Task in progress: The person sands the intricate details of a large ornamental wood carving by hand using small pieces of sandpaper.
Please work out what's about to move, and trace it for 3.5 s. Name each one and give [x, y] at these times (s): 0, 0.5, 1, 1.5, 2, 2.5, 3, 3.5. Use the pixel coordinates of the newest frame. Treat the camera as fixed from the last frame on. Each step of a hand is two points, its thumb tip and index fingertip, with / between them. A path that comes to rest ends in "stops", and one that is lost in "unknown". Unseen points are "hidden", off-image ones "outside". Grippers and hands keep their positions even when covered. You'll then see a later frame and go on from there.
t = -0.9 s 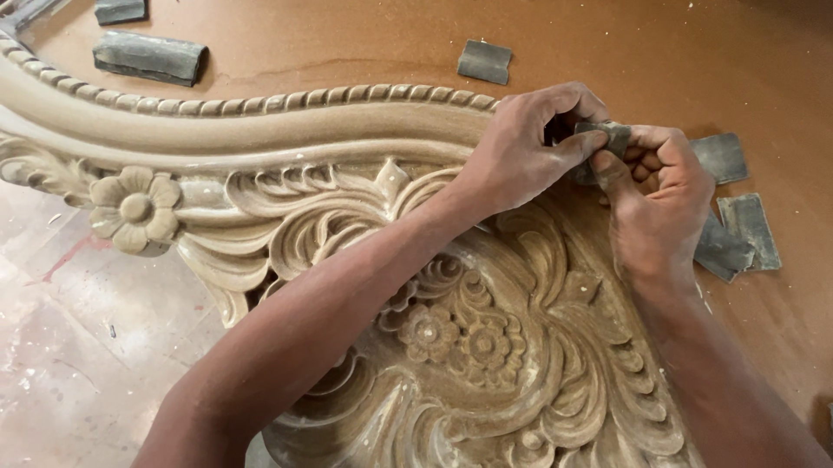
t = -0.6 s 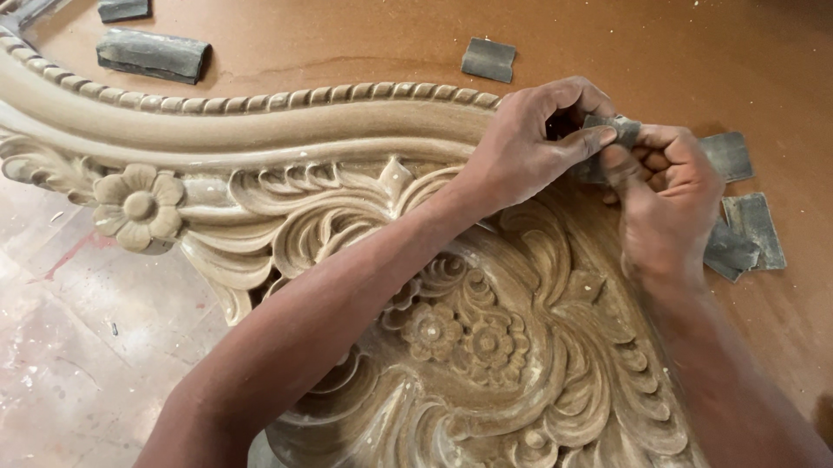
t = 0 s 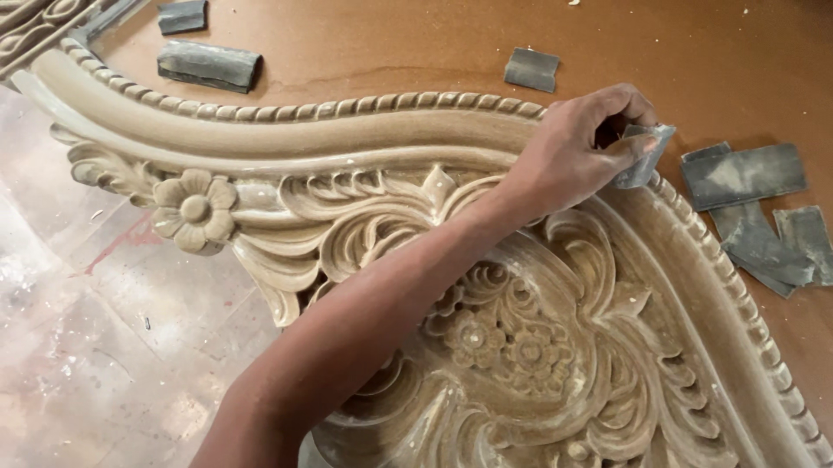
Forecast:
small folded grey sandpaper piece: [644, 155] [644, 153] [645, 150] [633, 125] hidden hidden hidden hidden
left hand: [651, 145]/[646, 128] [646, 145]/[648, 132] [648, 139]/[649, 129] [642, 131]/[655, 114] [576, 150]/[591, 152] [588, 186]/[610, 190] [520, 125]/[538, 123] [580, 146]/[604, 134]
right hand: [617, 170]/[626, 164] [612, 179]/[618, 172] [607, 200]/[606, 188] [725, 153]/[721, 154] [633, 186]/[645, 163] [673, 168]/[673, 161] [684, 158]/[689, 148] [709, 153]/[715, 142]

